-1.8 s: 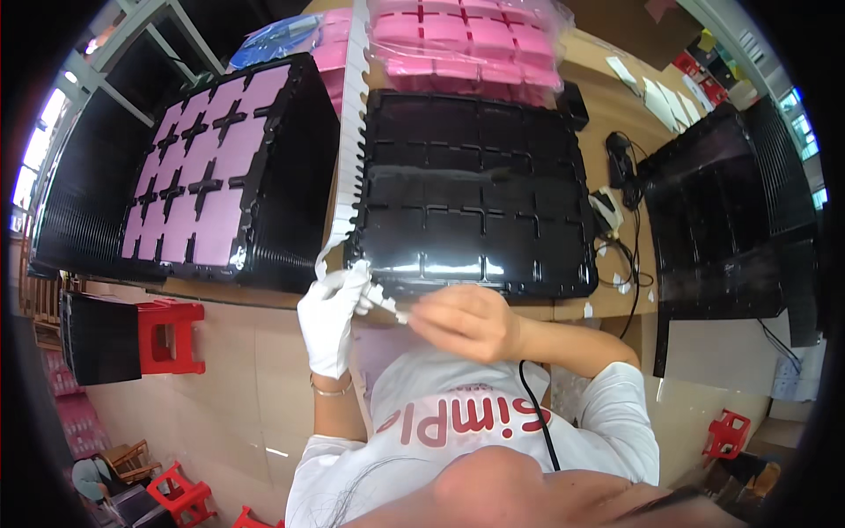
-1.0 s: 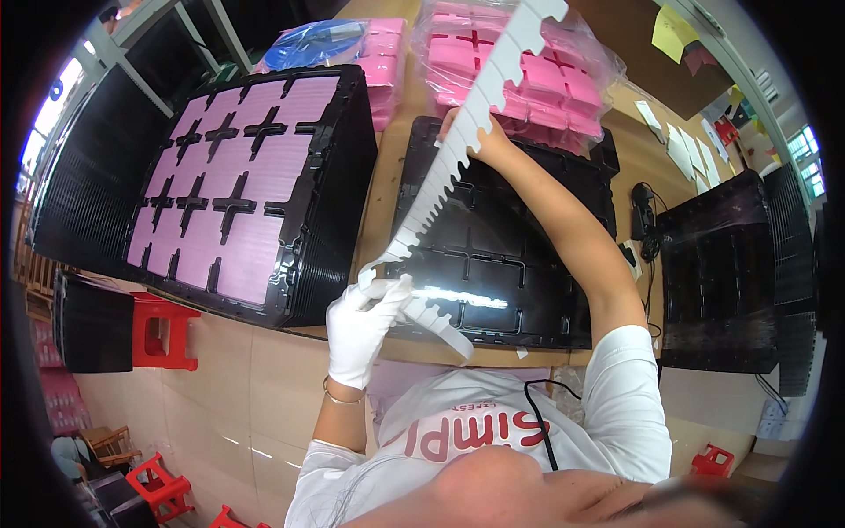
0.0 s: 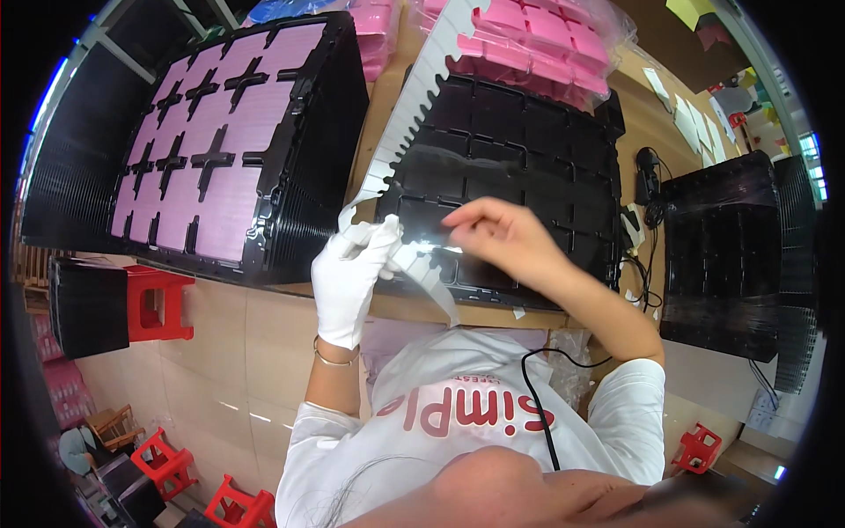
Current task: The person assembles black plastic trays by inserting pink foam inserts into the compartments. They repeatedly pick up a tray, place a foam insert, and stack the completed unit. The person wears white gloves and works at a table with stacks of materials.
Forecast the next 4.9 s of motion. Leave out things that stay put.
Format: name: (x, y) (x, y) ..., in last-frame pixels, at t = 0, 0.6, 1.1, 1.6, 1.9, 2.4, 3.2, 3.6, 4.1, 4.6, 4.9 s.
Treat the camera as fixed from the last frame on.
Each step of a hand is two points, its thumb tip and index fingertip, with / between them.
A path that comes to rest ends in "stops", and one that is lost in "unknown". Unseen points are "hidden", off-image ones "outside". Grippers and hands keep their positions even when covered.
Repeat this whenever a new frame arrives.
long white strip of adhesive tabs: (389, 152) (375, 171) (404, 169) (398, 171) (396, 171) (470, 167) (507, 151) (496, 154) (541, 184) stops
small white adhesive tab: hidden (409, 288) (412, 247) (413, 246) (440, 243) hidden hidden hidden hidden hidden hidden
small white adhesive tab: hidden hidden hidden hidden hidden hidden (581, 139) (602, 206) hidden hidden hidden
small white adhesive tab: hidden hidden hidden hidden hidden hidden hidden hidden (518, 260) (580, 268) (579, 268)
left hand: (394, 231)/(394, 227) (384, 261)/(383, 261) (362, 247)/(362, 256) (374, 249)/(372, 253) (366, 245)/(365, 247) (414, 234)/(405, 228) (431, 229)/(422, 231) (449, 239)/(440, 234) (502, 251)/(492, 235) (506, 255)/(493, 237) (507, 256)/(498, 240)
right hand: (457, 237)/(449, 226) (419, 294)/(424, 285) (419, 248)/(424, 242) (420, 240)/(428, 234) (450, 236)/(437, 225) (446, 302)/(449, 295) (585, 136)/(590, 136) (608, 191)/(599, 184) (525, 270)/(533, 261) (584, 268)/(591, 266) (582, 263)/(590, 262)

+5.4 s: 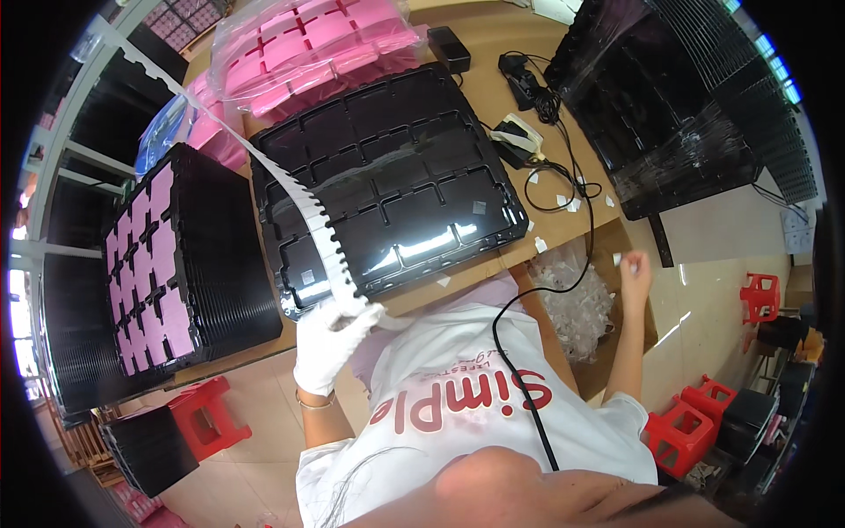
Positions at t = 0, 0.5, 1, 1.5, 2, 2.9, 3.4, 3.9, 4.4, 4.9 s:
long white strip of adhesive tabs: (312, 214) (223, 187) stops
pink foam insert sheet: (310, 40) (310, 40) (310, 40) (305, 36) (297, 35) (311, 62) (362, 168) (369, 179) stops
clear plastic bag of pink foam: (317, 50) (317, 50) (317, 50) (300, 27) (288, 22) (304, 46) stops
left hand: (375, 314)/(368, 307) (262, 301)/(259, 304) (311, 92)/(300, 72) (312, 102)/(304, 94) (218, 96)/(269, 81) (242, 138)/(245, 137) (297, 266)/(280, 260) (270, 237)/(234, 220) (288, 175)/(275, 157) (292, 291)/(264, 275)
right hand: (619, 258)/(623, 257) (571, 152)/(574, 151) (337, 49)/(331, 39) (335, 42)/(336, 39) outside (393, 53)/(389, 45) (480, 193)/(487, 158) (502, 153)/(514, 133) (441, 111)/(443, 88) (499, 221)/(485, 209)

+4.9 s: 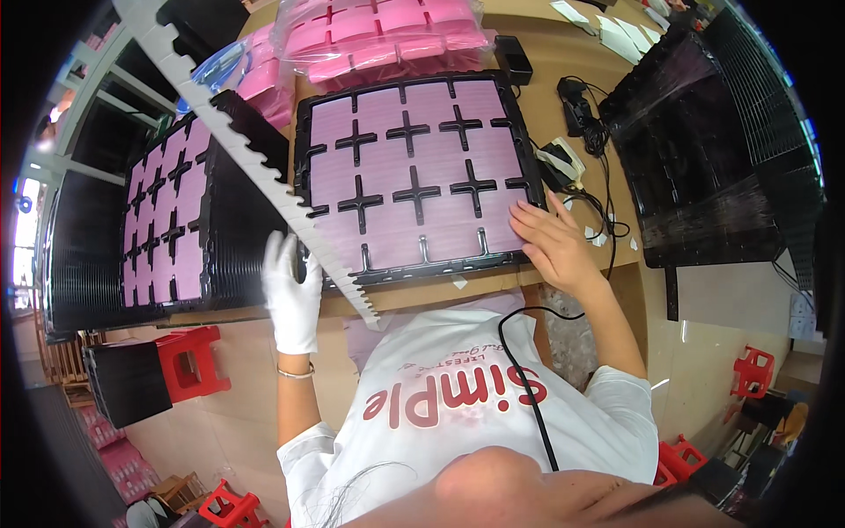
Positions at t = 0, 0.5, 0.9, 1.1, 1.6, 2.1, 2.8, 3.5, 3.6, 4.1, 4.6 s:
long white strip of adhesive tabs: (277, 195) (277, 195) (277, 195) (277, 195) (277, 195) (277, 195) (196, 252) (285, 211) (343, 199) (366, 164) (351, 167)
black plastic tray: (413, 174) (417, 174) (374, 166) (214, 184) (168, 211) stops
pink foam insert sheet: (413, 169) (415, 169) (374, 162) (212, 179) (164, 210) stops
left hand: (312, 258)/(289, 236) (298, 233)/(294, 237) (262, 225)/(236, 209) (107, 260)/(99, 252) (123, 256)/(109, 255) (222, 266)/(216, 236) (315, 255)/(323, 242) (288, 243)/(301, 237) (294, 247)/(296, 238) (311, 244)/(309, 238) (311, 239)/(314, 239)
right hand: (529, 239)/(519, 224) (548, 232)/(543, 183) (580, 246)/(584, 182) (575, 241)/(579, 181) (549, 231)/(558, 175) (519, 237)/(524, 178) (372, 296)/(372, 286) (359, 268)/(355, 264) (348, 230)/(346, 222) (346, 108)/(349, 103) (344, 109)/(349, 103)

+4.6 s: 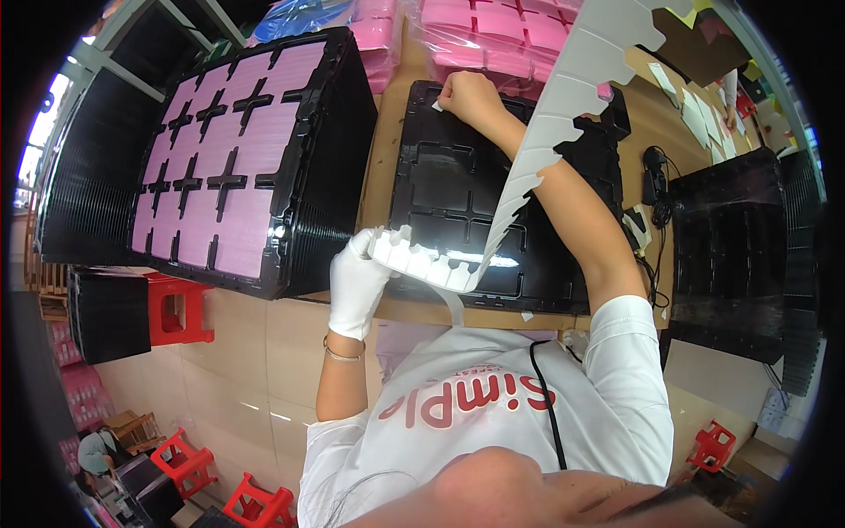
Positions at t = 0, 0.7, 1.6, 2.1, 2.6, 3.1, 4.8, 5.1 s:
long white strip of adhesive tabs: (515, 195) (521, 205) (466, 203) (528, 223) (480, 198) (468, 192) (419, 158) (401, 155)
left hand: (401, 237)/(400, 237) (390, 246)/(393, 246) (380, 261)/(379, 256) (426, 259)/(422, 252) (434, 240)/(436, 240) (444, 247)/(443, 250) (535, 273)/(526, 269) (531, 268)/(527, 266)
right hand: (443, 100)/(450, 96) (442, 272)/(435, 260) (439, 274)/(437, 260) (460, 281)/(454, 255) (571, 154)/(575, 153) (579, 137)/(585, 135) (586, 273)/(593, 271) (585, 299)/(590, 296)

